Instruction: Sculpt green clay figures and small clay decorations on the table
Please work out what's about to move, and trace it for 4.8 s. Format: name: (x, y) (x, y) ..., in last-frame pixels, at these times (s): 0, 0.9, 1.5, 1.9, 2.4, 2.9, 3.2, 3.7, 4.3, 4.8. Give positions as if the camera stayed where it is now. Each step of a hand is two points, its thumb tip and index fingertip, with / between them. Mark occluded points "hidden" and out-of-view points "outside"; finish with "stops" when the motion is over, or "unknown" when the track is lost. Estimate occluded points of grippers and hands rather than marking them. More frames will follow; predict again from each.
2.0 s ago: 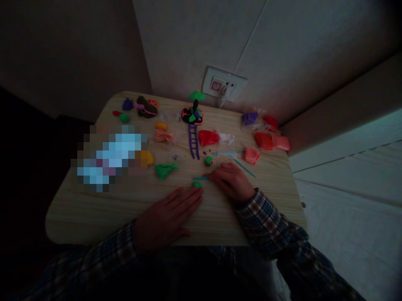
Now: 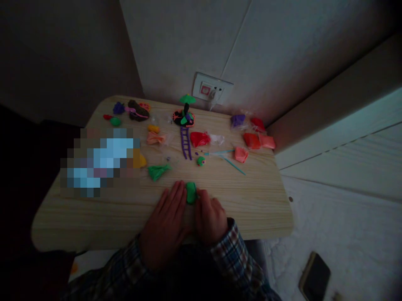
blue plastic sculpting knife: (197, 194) (206, 189) (211, 184) (195, 191) (206, 185) (204, 187) (199, 187) (201, 188) (205, 192) (201, 195)
left hand: (193, 224)/(188, 191) (189, 198)/(187, 193) (189, 192)/(188, 186) (190, 192)/(189, 189) (191, 194)/(186, 186) (192, 200)/(179, 177) (187, 201)/(187, 185) (190, 201)/(186, 184) (188, 194)/(196, 174) (191, 197)/(198, 180)
right hand: (204, 197)/(197, 193) (213, 197)/(207, 194) (214, 191)/(209, 183) (205, 197)/(197, 188) (209, 194)/(202, 184) (209, 193)/(203, 183) (204, 194)/(197, 185) (207, 195)/(200, 185) (205, 205)/(198, 192) (209, 202)/(202, 192)

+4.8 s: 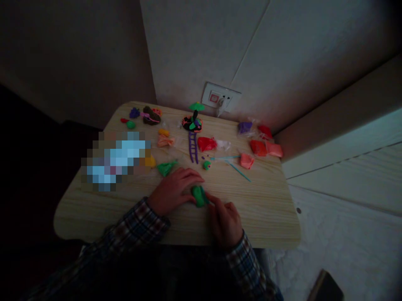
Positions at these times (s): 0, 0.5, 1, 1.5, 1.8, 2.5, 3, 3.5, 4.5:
oblong green clay piece: (199, 196) (198, 200) (198, 198) (196, 197) (198, 197) (200, 187) (195, 181) stops
blue plastic sculpting knife: (207, 197) (216, 194) (207, 197) (217, 193) (208, 195) (219, 190) (218, 171) (219, 182) (220, 184)
left hand: (197, 199)/(205, 183) (201, 207)/(199, 196) (199, 202)/(198, 197) (195, 207)/(196, 183) (192, 205)/(198, 187) (194, 195)/(200, 177) (192, 190)/(197, 170) stops
right hand: (214, 206)/(208, 195) (220, 202)/(217, 190) (215, 207)/(209, 191) (221, 203)/(216, 188) (214, 203)/(209, 188) (223, 197)/(220, 183) (207, 165)/(209, 163) (206, 165)/(204, 166) (206, 167)/(203, 169)

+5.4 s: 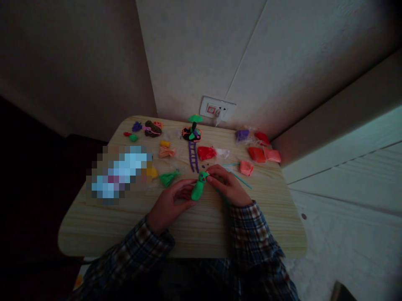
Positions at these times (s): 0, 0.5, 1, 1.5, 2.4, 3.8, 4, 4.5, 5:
oblong green clay piece: (198, 191) (197, 191) (198, 194) (198, 202) (198, 204) (199, 209) (199, 208) (197, 202) (197, 202)
blue plastic sculpting knife: (221, 193) (221, 193) (221, 194) (221, 194) (214, 207) (203, 204) (203, 204) (222, 203) (201, 209)
left hand: (196, 203)/(198, 182) (196, 202)/(197, 182) (196, 205)/(199, 185) (197, 212)/(198, 190) (197, 214)/(201, 194) (197, 217)/(201, 199) (198, 218)/(202, 195) (192, 205)/(200, 197) (196, 216)/(202, 195)
right hand: (205, 177)/(203, 179) (205, 178)/(204, 179) (204, 178)/(203, 174) (225, 191)/(228, 183) (217, 208)/(219, 209) (208, 204)/(211, 208) (208, 203)/(212, 207) (223, 204)/(228, 205) (206, 205)/(210, 208)

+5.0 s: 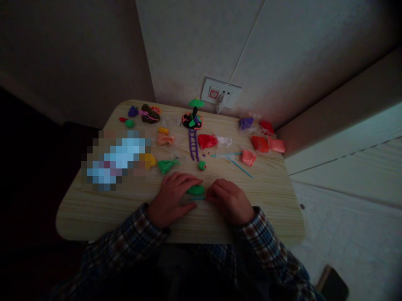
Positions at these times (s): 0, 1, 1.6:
blue plastic sculpting knife: (200, 198) (205, 186) (199, 188)
left hand: (194, 204)/(201, 184) (189, 198)/(195, 172) (189, 196)/(195, 173)
right hand: (205, 194)/(209, 197) (213, 186)/(209, 188) (207, 190)/(203, 198)

